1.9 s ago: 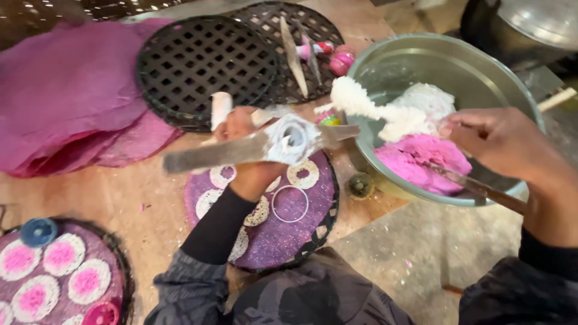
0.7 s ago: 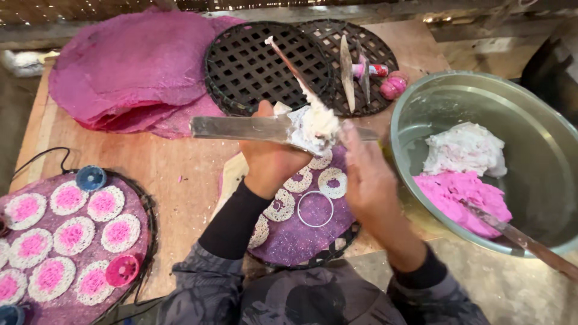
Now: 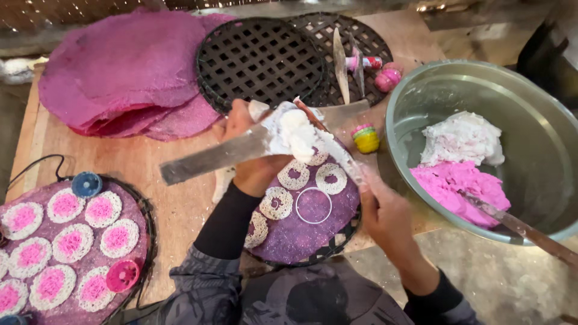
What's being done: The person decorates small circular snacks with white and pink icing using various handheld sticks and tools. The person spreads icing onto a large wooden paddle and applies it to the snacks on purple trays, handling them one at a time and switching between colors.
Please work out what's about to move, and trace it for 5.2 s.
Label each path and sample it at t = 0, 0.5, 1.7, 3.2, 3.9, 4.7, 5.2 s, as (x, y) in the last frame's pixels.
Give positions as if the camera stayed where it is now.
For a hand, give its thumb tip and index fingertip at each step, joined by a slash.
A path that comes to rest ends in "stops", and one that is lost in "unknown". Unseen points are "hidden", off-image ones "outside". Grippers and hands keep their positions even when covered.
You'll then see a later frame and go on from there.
wooden press barrel with black tube: (287, 135) (274, 109) (308, 191) (352, 160) (360, 151) (269, 215) (242, 231)
pale wooden plunger with handle: (256, 110) (208, 163) (403, 172) (388, 161) (397, 159) (309, 194) (262, 216)
wooden stick for white icing: (341, 158) (366, 180) (454, 158) stops
purple-lined tray of white ring snacks: (296, 199) (296, 199) (296, 199) (283, 198) (289, 203) (280, 200) (280, 200)
left hand: (305, 132)/(271, 111) (287, 125)/(268, 101) (319, 200)/(309, 175) (331, 270)/(329, 253) (306, 299)/(316, 286) (138, 178)/(199, 139) (164, 196)/(184, 206)
right hand: (367, 189)/(367, 169) (400, 204)/(400, 187) (393, 197)/(403, 149) (364, 207)/(351, 182) (380, 211)/(371, 192) (345, 226)/(336, 226) (295, 218)/(308, 233)

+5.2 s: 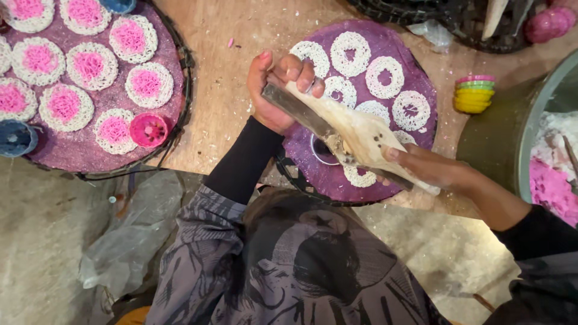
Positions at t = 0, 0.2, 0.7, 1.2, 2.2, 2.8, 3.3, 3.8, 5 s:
wooden press barrel with black tube: (327, 137) (324, 137) (330, 130) (312, 136) (294, 136) (240, 130) (259, 122) (397, 164) (400, 187)
pale wooden plunger with handle: (359, 134) (356, 134) (371, 137) (345, 136) (295, 96) (248, 96) (310, 141) (466, 164) outside
white plastic ring mold: (327, 149) (327, 149) (327, 149) (327, 149) (327, 149) (304, 125) hidden hidden (320, 118)
left hand: (265, 51)/(287, 79) (260, 57)/(281, 87) (281, 66)/(293, 90) (247, 62)/(262, 85) (325, 123)/(309, 88) (287, 118)/(260, 87) (324, 141)/(317, 117) (395, 141)/(395, 127) (427, 196)/(445, 182)
right hand: (386, 151)/(379, 167) (379, 155)/(378, 165) (396, 157)/(407, 164) (366, 155)/(381, 175) (333, 168)/(352, 130) (308, 143)/(314, 110) (426, 125)/(418, 99) (494, 90)/(540, 48) outside

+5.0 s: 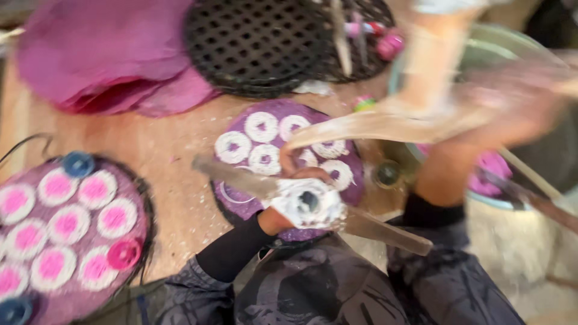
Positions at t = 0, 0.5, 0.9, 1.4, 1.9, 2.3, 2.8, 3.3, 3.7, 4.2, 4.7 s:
wooden press barrel with black tube: (307, 202) (221, 234) (213, 232) (224, 239) (246, 209) (288, 161) (265, 137) (256, 133) (263, 141) (176, 119) (211, 136)
pale wooden plunger with handle: (423, 113) (229, 141) (223, 146) (233, 157) (250, 139) (250, 113) (202, 93) (196, 95) (214, 112) (196, 69) (285, 191)
wooden stick for white icing: (533, 176) (459, 124) (489, 127) (487, 131) (470, 124) (454, 117) (344, 145) (322, 144) (322, 150) (441, 125) (474, 134)
left hand: (333, 198)/(331, 181) (208, 196)/(199, 178) (201, 210)/(203, 193) (210, 211)/(205, 191) (241, 179)/(232, 164) (286, 136)/(264, 130) (260, 98)/(254, 96) (246, 112)/(240, 111) (259, 106)/(249, 104) (247, 105)/(230, 97) (242, 128)/(237, 109)
right hand: (411, 69)/(404, 58) (477, 132)/(476, 135) (497, 134)/(496, 130) (451, 116)/(452, 118) (445, 141)/(460, 147) (471, 148)/(463, 128) (376, 174)/(368, 150) (367, 183)/(355, 155) (338, 178)/(338, 158) (454, 161)/(456, 151) (336, 149)/(311, 139)

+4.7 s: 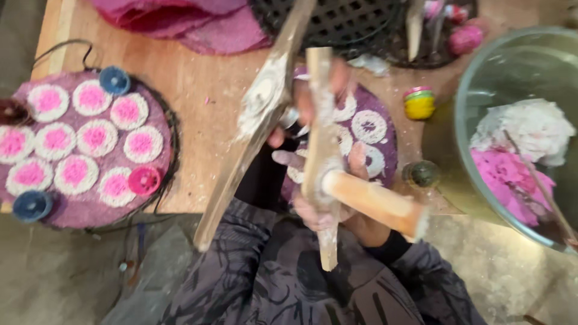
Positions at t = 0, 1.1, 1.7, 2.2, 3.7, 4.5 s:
wooden press barrel with black tube: (266, 97) (278, 164) (236, 141) (231, 149) (264, 126) (148, 103)
pale wooden plunger with handle: (323, 176) (301, 154) (239, 119) (226, 129) (279, 114) (114, 76)
left hand: (302, 98)/(301, 76) (298, 182)/(284, 155) (111, 104)/(158, 68) (129, 102)/(152, 97) (153, 91)/(203, 66) (173, 98)/(162, 91)
right hand: (387, 147)/(361, 129) (319, 192)/(326, 140) (317, 133)/(318, 161) (289, 140)/(297, 152) (308, 137)/(317, 149) (255, 172)/(259, 127)

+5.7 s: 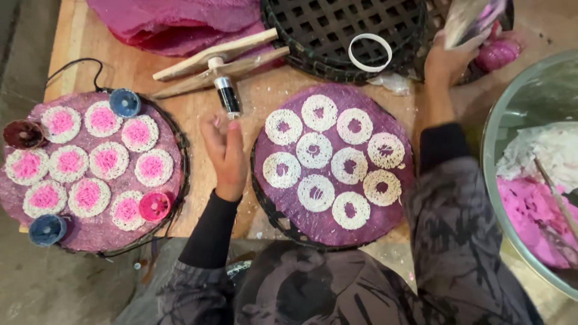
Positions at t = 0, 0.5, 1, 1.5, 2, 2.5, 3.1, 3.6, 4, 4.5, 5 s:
wooden press barrel with red tube: (483, 23) (291, 142) (264, 156) (261, 166) (276, 170) (295, 182) (298, 156) (293, 145) (283, 139) (278, 138) (273, 137)
wooden plunger with pink-stained rod: (461, 20) (326, 128) (295, 140) (284, 150) (312, 157) (321, 171) (332, 145) (317, 133) (310, 125) (283, 112) (278, 101)
left hand: (239, 126)/(230, 119) (166, 61)/(212, 38) (175, 93)/(202, 107) (176, 110)/(193, 128) (178, 104)/(209, 128) (236, 117)/(244, 141) (204, 82)/(234, 109) (222, 78)/(237, 103) (200, 72)/(224, 97) (167, 66)/(190, 91) (141, 66)/(178, 70)
right hand: (439, 32)/(493, 27) (339, 183)/(333, 156) (320, 150)/(323, 175) (304, 158)/(319, 171) (343, 166)/(344, 179) (350, 184)/(364, 203) (358, 156)/(364, 169) (341, 140)/(355, 158) (338, 131)/(351, 141) (304, 111)/(326, 126) (305, 105)/(325, 118)

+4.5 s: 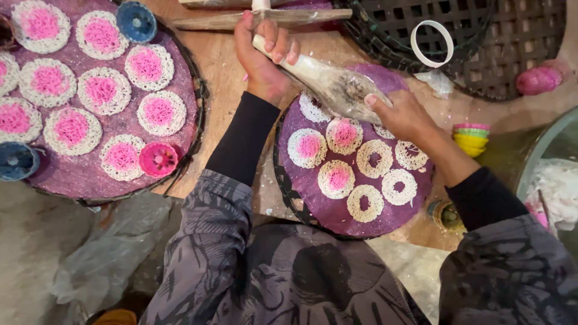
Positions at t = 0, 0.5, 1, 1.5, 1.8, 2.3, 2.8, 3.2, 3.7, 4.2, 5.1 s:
wooden press barrel with red tube: (342, 123) (341, 123) (340, 122) (415, 202) (416, 209) (437, 220) (429, 146) (459, 166) (447, 180) (467, 209) (409, 216)
wooden plunger with pink-stained rod: (343, 92) (345, 80) (386, 151) (552, 231) outside outside (496, 205) (486, 250) (520, 155) (487, 152) (443, 140)
wooden stick for white icing: (545, 209) (545, 209) (545, 209) (545, 209) (545, 209) (545, 209) (545, 209) (545, 209) (545, 209) (545, 209) outside
left hand: (242, 9)/(260, 45) (222, 3)/(264, 19) (383, 163)/(396, 134) (403, 211)/(412, 196) (417, 232)/(424, 210) (437, 243)/(447, 225) (438, 165)/(469, 126) (465, 188)/(462, 173) (488, 162)/(480, 133) (476, 177)/(486, 162) (407, 196)/(403, 151)
right hand: (369, 98)/(384, 118) (373, 91)/(385, 109) (452, 103)/(444, 75) (508, 223)/(548, 214) outside outside (550, 248)/(569, 235) (498, 261)/(499, 258) outside (523, 278)/(535, 259) outside

